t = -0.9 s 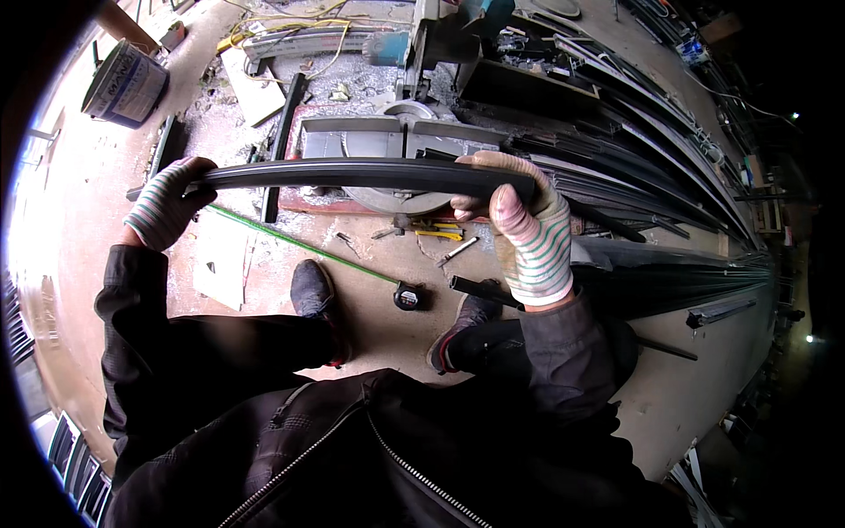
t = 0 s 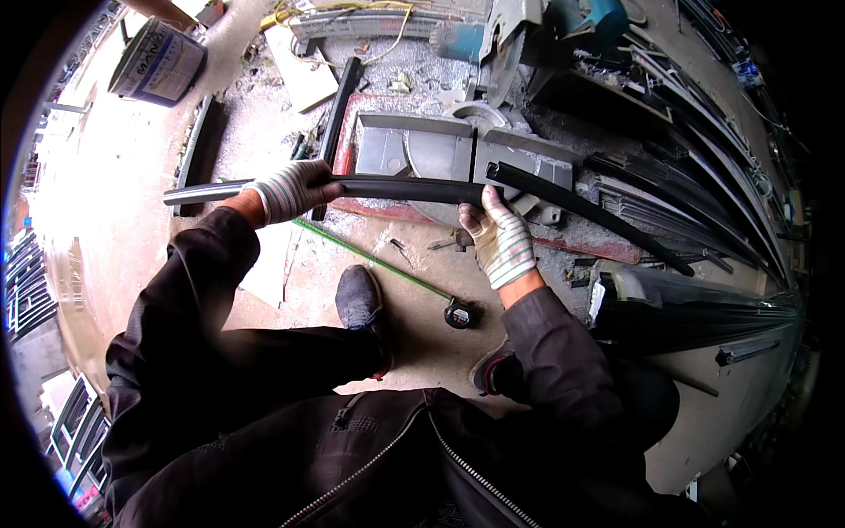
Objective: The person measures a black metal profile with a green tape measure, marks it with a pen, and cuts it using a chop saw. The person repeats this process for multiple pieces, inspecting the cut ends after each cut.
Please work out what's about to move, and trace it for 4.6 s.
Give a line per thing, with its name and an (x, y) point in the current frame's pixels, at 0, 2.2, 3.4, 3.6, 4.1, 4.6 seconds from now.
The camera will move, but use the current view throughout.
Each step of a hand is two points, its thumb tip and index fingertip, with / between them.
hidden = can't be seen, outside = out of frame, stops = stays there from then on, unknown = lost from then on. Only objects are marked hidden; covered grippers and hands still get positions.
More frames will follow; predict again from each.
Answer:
short black metal profile: (330, 187) (355, 141) (364, 137) stops
teal and silver chop saw: (522, 46) (534, 104) (511, 135) (511, 134) (523, 122) (525, 120)
left hand: (341, 191)/(331, 190) (361, 137)/(356, 135) stops
right hand: (487, 190)/(484, 192) (603, 70)/(618, 52) (568, 160)/(617, 136) (568, 158)/(616, 135) (581, 128)/(621, 104) (589, 126)/(620, 98)

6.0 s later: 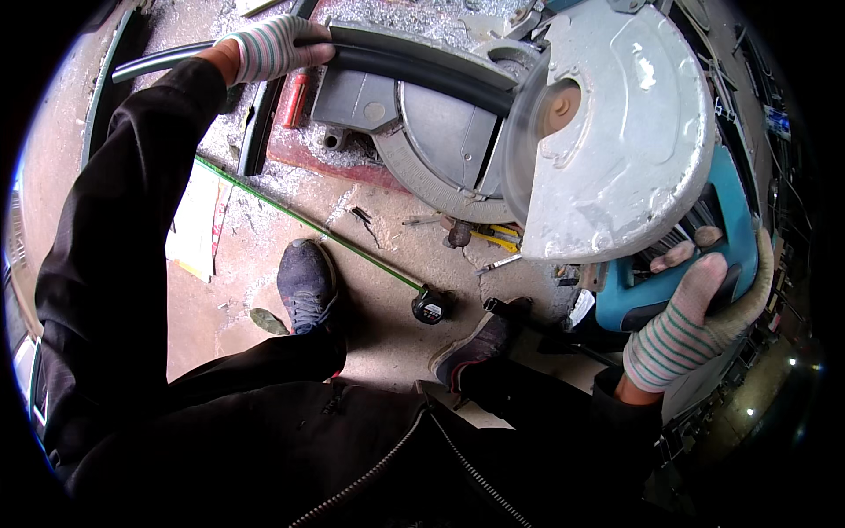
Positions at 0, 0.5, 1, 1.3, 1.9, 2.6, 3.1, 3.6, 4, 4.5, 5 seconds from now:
short black metal profile: (333, 57) (330, 57) (330, 56) (332, 57) (332, 57) (312, 64) (102, 264) outside (256, 487) (286, 449) (240, 385)
teal and silver chop saw: (621, 137) (613, 137) (604, 138) (596, 141) (580, 143) (646, 116) (638, 11) (666, 4) stops
left hand: (332, 55)/(324, 45) (330, 53)/(323, 46) (330, 55)/(324, 43) (330, 56)/(325, 42) (330, 55)/(325, 44) (315, 60)/(307, 58) (119, 206)/(132, 165) (90, 402)/(66, 300) (168, 485)/(102, 433) (162, 462)/(119, 505) unknown
right hand: (721, 244)/(758, 223) (713, 249)/(753, 229) (702, 255)/(746, 240) (686, 263)/(736, 248) (645, 273)/(704, 267) (785, 177)/(791, 152) unknown

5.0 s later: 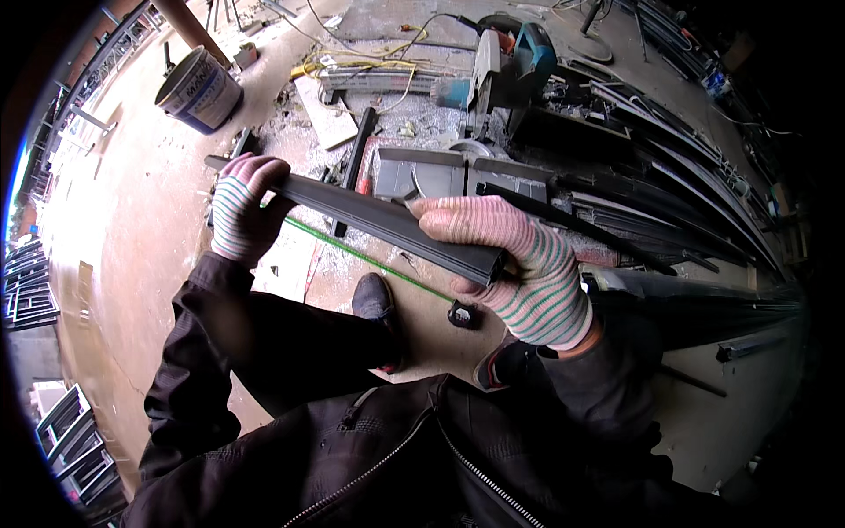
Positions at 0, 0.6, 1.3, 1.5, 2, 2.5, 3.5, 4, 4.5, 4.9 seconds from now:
short black metal profile: (357, 211) (355, 192) (236, 229) (258, 230) (282, 226) (267, 235) stops
long black metal profile: (584, 228) (584, 228) (584, 228) (584, 228) (554, 214) (556, 215) (536, 252) (570, 216) (657, 161) (604, 133)
left hand: (294, 190)/(285, 165) (292, 210)/(285, 183) (241, 272)/(239, 275) (249, 297)/(249, 308) (248, 309)/(249, 319) (243, 303)/(240, 309) (393, 236)/(388, 241) (376, 200)/(384, 216) (409, 213)/(404, 211) (419, 237)/(410, 229)
right hand: (450, 281)/(435, 226) (456, 222)/(452, 177) (579, 255)/(577, 250) (590, 243)/(591, 244) (581, 218)/(572, 241) (583, 217)/(572, 225) (532, 240)/(518, 244) (658, 206)/(650, 208) (730, 105)/(726, 123) (638, 78)/(637, 95)

